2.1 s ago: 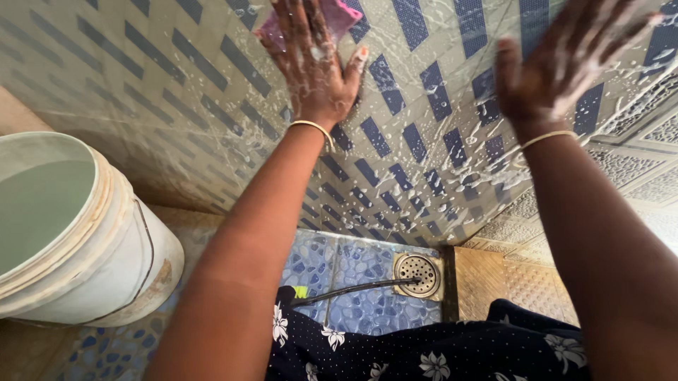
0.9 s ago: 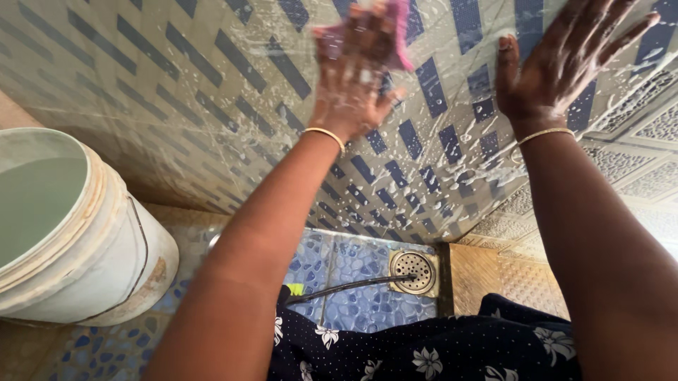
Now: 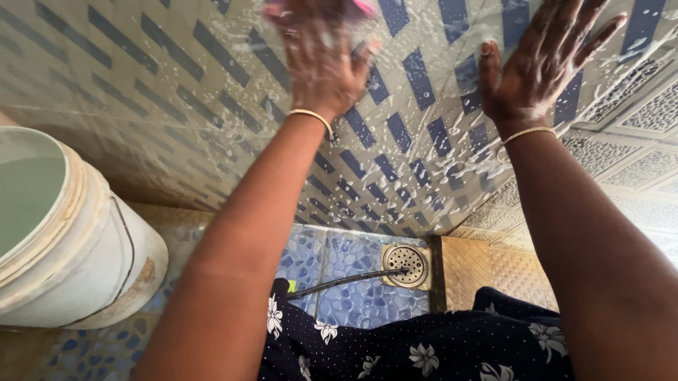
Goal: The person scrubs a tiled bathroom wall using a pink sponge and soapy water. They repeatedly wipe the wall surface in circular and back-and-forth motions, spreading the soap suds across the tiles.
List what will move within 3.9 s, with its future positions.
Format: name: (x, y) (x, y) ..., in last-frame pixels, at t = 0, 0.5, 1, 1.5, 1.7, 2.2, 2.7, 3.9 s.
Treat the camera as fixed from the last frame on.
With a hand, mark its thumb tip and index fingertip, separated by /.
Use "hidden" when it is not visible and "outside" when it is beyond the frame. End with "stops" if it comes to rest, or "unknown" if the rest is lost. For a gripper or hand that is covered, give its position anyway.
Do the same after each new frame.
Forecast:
pink sponge: (349, 22) (346, 19) (396, 52) (350, 11) (299, 8) (374, 31) outside (403, 66)
right hand: (495, 45)/outside (492, 37)/outside (492, 38)/outside (489, 44)/outside (488, 48)/outside (496, 52)/outside (490, 59)/(552, 2) (487, 56)/(545, 2)

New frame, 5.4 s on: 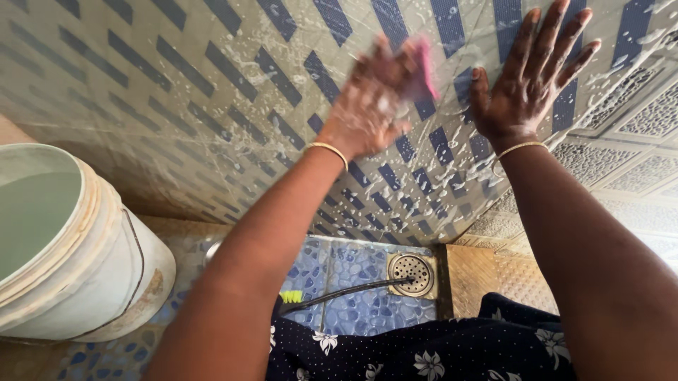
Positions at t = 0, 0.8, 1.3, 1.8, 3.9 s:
pink sponge: (403, 70) (273, 15) (431, 78) (312, 10) (479, 24)
left hand: (411, 118)/(415, 58) (313, 17)/outside (436, 132)/(438, 70) (332, 17)/outside (410, 44)/outside
right hand: (482, 71)/(536, 19) (476, 76)/(529, 23) (475, 76)/(525, 25) (467, 85)/(511, 34) (465, 33)/outside

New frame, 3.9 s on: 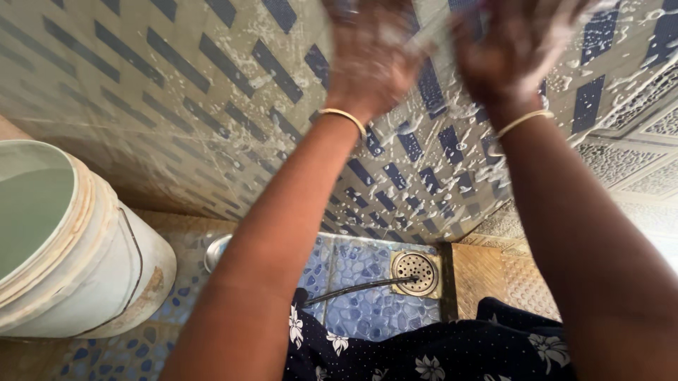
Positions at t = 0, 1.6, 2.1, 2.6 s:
pink sponge: (489, 15) (597, 15) hidden hidden
right hand: (475, 25)/outside (575, 26)/outside (546, 10)/outside (368, 71)/(360, 23)

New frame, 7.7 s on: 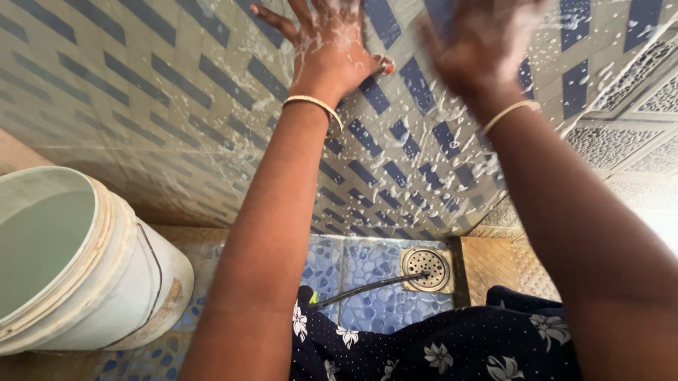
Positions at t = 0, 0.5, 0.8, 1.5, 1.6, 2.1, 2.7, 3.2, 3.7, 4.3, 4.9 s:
pink sponge: hidden hidden hidden hidden outside outside (535, 9) (509, 27) (480, 38) (393, 59) (490, 20)
left hand: (382, 69)/outside (383, 77)/outside (383, 76)/outside (363, 85)/(335, 29) (354, 92)/(331, 39) (363, 84)/(327, 40) (365, 95)/(332, 46) (358, 132)/(336, 74) (342, 152)/(354, 98) (359, 124)/(353, 125) (366, 115)/(359, 119)
right hand: (421, 22)/outside (456, 8)/outside outside (484, 13)/outside (522, 6)/outside (490, 30)/outside (472, 51)/outside (488, 69)/(502, 15) (460, 82)/(463, 29) (398, 78)/(378, 59) (486, 56)/outside

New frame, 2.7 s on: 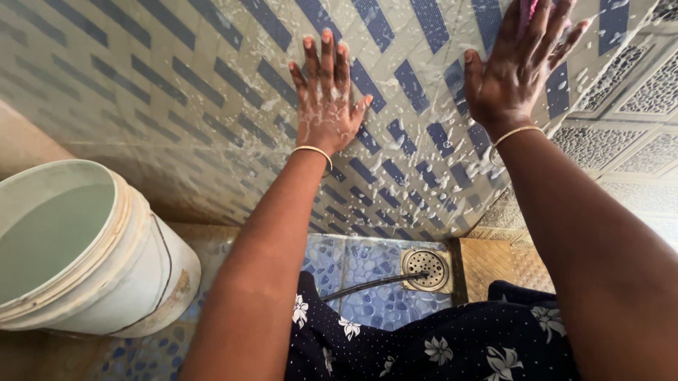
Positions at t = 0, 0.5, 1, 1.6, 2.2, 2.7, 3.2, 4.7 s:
pink sponge: (530, 13) (506, 30) (478, 40) (395, 58) (487, 22) (443, 35) (399, 47) (488, 20)
left hand: (368, 93)/(339, 45) (361, 128)/(342, 72) (346, 147)/(358, 95) (362, 120)/(357, 122) (370, 111)/(362, 115) (350, 91)/(347, 72) (378, 128)/(384, 73) (364, 89)/(327, 42)
right hand: (470, 52)/outside (486, 69)/(499, 18) (459, 81)/(463, 31) (401, 76)/(382, 57) (484, 57)/outside (539, 24)/outside (392, 80)/(381, 39) (464, 54)/outside

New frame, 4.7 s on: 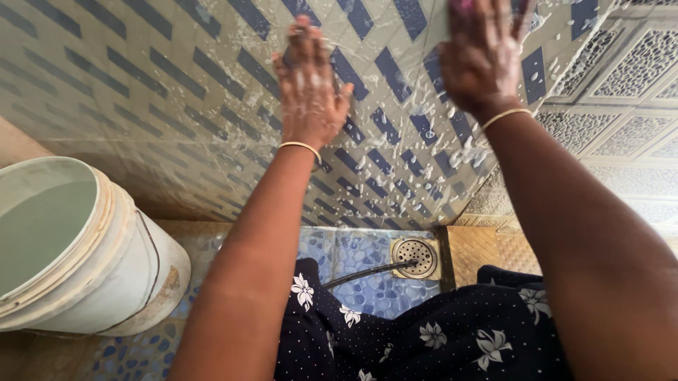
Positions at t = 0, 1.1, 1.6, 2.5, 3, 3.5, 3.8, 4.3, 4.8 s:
pink sponge: (471, 6) (406, 32) (418, 30) (439, 26) (411, 40) (385, 54) (408, 29) (398, 34) (389, 40)
left hand: (353, 77)/(314, 29) (393, 109)/(386, 50) (335, 66)/(286, 25) (382, 82)/(354, 39) (329, 62)/(275, 25) (377, 94)/(362, 38) (361, 81)/(341, 34) (307, 69)/(255, 30) (384, 102)/(373, 44)
right hand: (449, 41)/outside (406, 65)/(396, 22) (491, 39)/outside (424, 59)/(423, 9) (502, 38)/outside (385, 76)/(372, 47) (401, 59)/(392, 18) (500, 28)/outside (383, 69)/(372, 27)

